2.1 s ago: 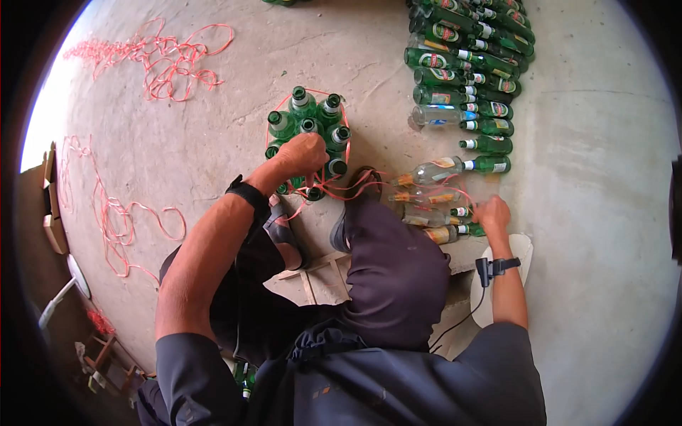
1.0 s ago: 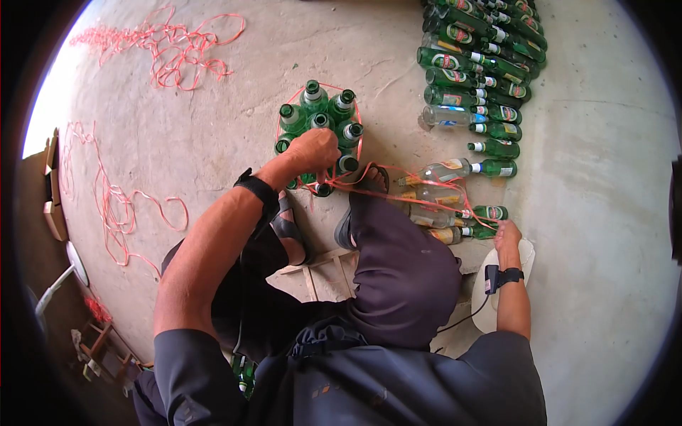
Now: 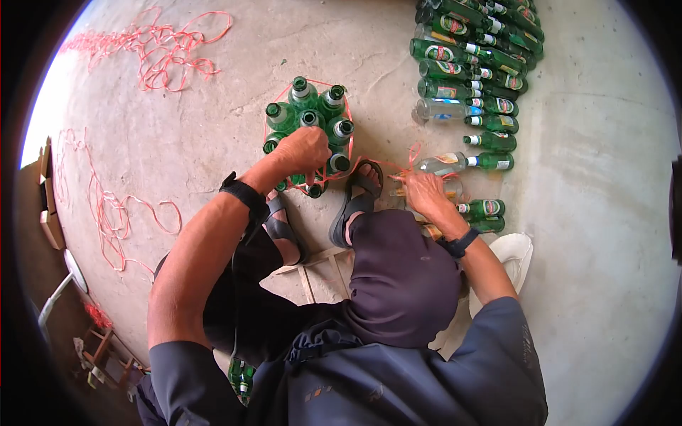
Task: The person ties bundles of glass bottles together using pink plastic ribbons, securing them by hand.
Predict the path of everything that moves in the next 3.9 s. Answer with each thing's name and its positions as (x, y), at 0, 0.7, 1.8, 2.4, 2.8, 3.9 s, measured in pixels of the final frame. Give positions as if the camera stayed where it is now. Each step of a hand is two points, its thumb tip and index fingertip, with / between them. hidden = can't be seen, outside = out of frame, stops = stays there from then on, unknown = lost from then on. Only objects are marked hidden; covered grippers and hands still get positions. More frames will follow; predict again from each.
pink plastic ribbon: (368, 170) (338, 181) (338, 182) (333, 182) (334, 174) (328, 176)
left hand: (312, 172)/(312, 160) (332, 171)/(317, 172) (303, 176)/(300, 172) (298, 165)/(294, 159) (301, 153)/(303, 147) (300, 146)/(299, 147)
right hand: (408, 185)/(410, 181) (340, 194)/(342, 205) (354, 190)/(352, 192) (349, 190)/(347, 191) (354, 185)/(353, 191) (343, 183)/(342, 190)

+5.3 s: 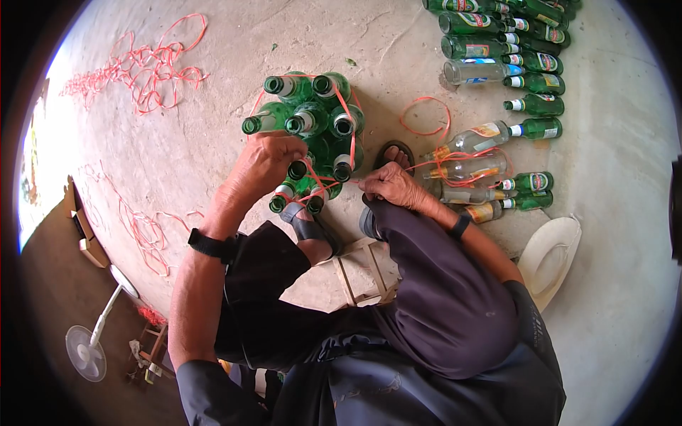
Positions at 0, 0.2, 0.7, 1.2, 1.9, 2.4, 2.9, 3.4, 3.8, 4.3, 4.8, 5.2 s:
pink plastic ribbon: (339, 183) (341, 181) (349, 186) (349, 198) (330, 176) (331, 178) (327, 179) (322, 178) (320, 142) (337, 142) (354, 147) (350, 141)
left hand: (300, 155)/(301, 151) (299, 158)/(302, 153) (309, 173)/(306, 160) (316, 179)/(315, 169) (315, 185)/(319, 174) (316, 192)/(317, 167) (297, 178)/(285, 160) (300, 176)/(298, 165) (342, 189)/(325, 153) (342, 179)/(334, 154) (343, 177)/(336, 157) (328, 164)/(326, 144)
right hand: (363, 187)/(370, 198) (369, 186)/(373, 192) (382, 196)/(395, 202) (381, 214)/(398, 213) (324, 143)/(332, 139) (330, 142)/(332, 136) (326, 133)/(330, 135) (315, 135)/(320, 135) (320, 133)/(329, 128) (344, 130)/(357, 131) (370, 142)/(384, 146) (350, 143)/(357, 148)

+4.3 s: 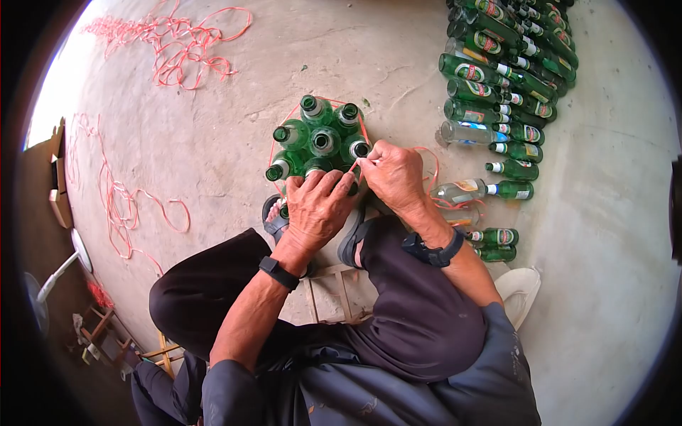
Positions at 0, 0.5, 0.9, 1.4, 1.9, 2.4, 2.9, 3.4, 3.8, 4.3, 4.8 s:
pink plastic ribbon: (355, 166) (365, 175) (358, 170) (357, 168) (356, 167) (349, 174) (345, 176) (338, 175) (335, 175) (331, 177) (328, 177)
left hand: (351, 198)/(352, 175) (352, 197)/(353, 178) (344, 182)/(344, 166) (345, 176)/(351, 171) (343, 177)/(343, 173) (341, 176)/(335, 174) (336, 170)/(330, 172) (322, 177)/(315, 181) (309, 178)/(304, 181) (298, 171)/(297, 175) (295, 174)/(296, 176)
right hand: (363, 158)/(374, 161) (380, 173)/(389, 179) (358, 171)/(362, 177) (350, 166)/(355, 171) (350, 166)/(367, 179) (350, 167)/(354, 169) (353, 169)/(352, 171) (351, 168)/(353, 170) (350, 170)/(352, 171) (349, 172)/(351, 175) (350, 171)/(349, 177)

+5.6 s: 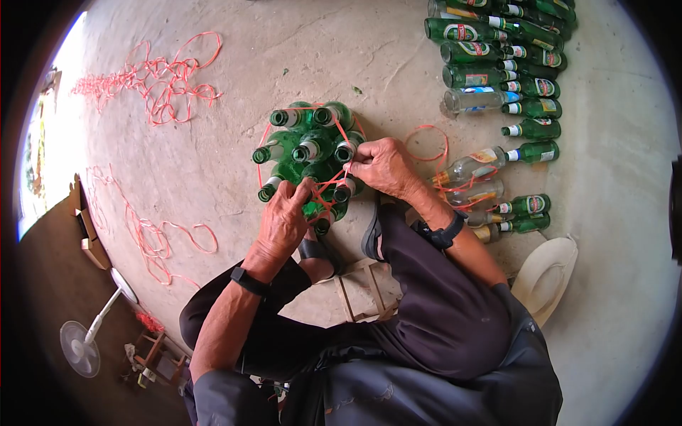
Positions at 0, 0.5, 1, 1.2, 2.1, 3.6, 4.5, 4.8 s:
pink plastic ribbon: (334, 180) (342, 174) (345, 179) (347, 179) (329, 187) (356, 168) (348, 139) (346, 137)
left hand: (310, 206)/(310, 182) (306, 203)/(313, 184) (317, 211)/(314, 185) (321, 205)/(314, 183) (349, 197)/(318, 185) (351, 199)/(326, 193) (325, 165)/(318, 151) (332, 144)/(342, 134)
right hand: (350, 165)/(360, 163) (355, 157)/(369, 153) (369, 166)/(383, 167) (369, 168)/(383, 167) (346, 187)/(353, 175) (366, 142)/(369, 140) (348, 137)/(353, 139) (341, 135)/(354, 136)

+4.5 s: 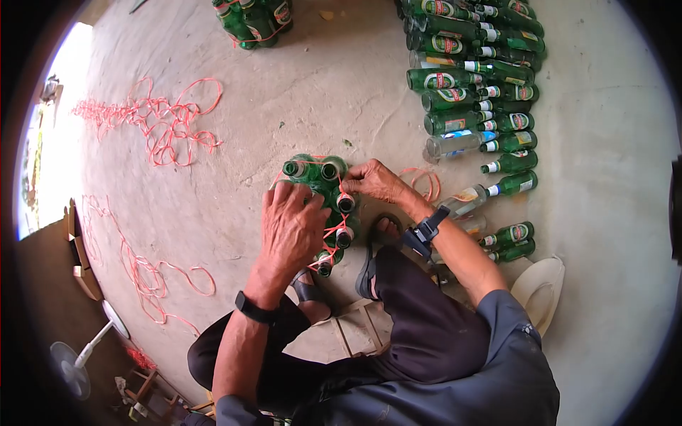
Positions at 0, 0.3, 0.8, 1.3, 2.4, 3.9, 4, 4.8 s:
pink plastic ribbon: (342, 190) (340, 188) (338, 193) (334, 195) (323, 201) (324, 210) (323, 210) (318, 203)
left hand: (326, 215)/(319, 202) (329, 195)/(338, 186) (334, 203)/(334, 194) (332, 212)/(327, 212) (296, 212)/(299, 210) (304, 231)/(302, 233) (306, 232)/(304, 234) (287, 214)/(287, 213)

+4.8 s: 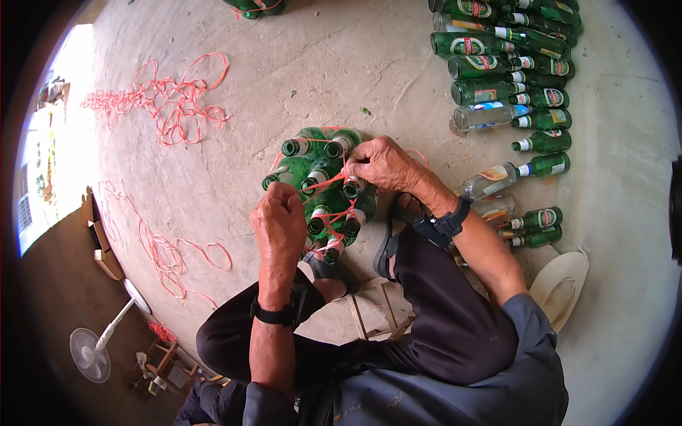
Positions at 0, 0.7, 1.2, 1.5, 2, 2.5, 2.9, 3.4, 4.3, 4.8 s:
pink plastic ribbon: (328, 182) (342, 174) (346, 170) (348, 170) (350, 173) (331, 176) (336, 169) (337, 166) (331, 146) (327, 147)
left hand: (292, 196)/(292, 196) (296, 186)/(311, 172) (300, 187)/(313, 172) (301, 192)/(313, 175) (322, 184)/(316, 172) (321, 188)/(316, 176) (320, 188)/(314, 173) (318, 190)/(313, 174) (321, 173)/(314, 141) (321, 158)/(322, 148)
right hand: (350, 168)/(352, 171) (363, 162)/(371, 164) (368, 154)/(377, 155) (375, 151)/(382, 153) (379, 159)/(392, 160) (327, 155)/(333, 148) (315, 146)/(317, 135) (311, 144)/(317, 141) (308, 131)/(314, 126) (317, 127)/(321, 126)

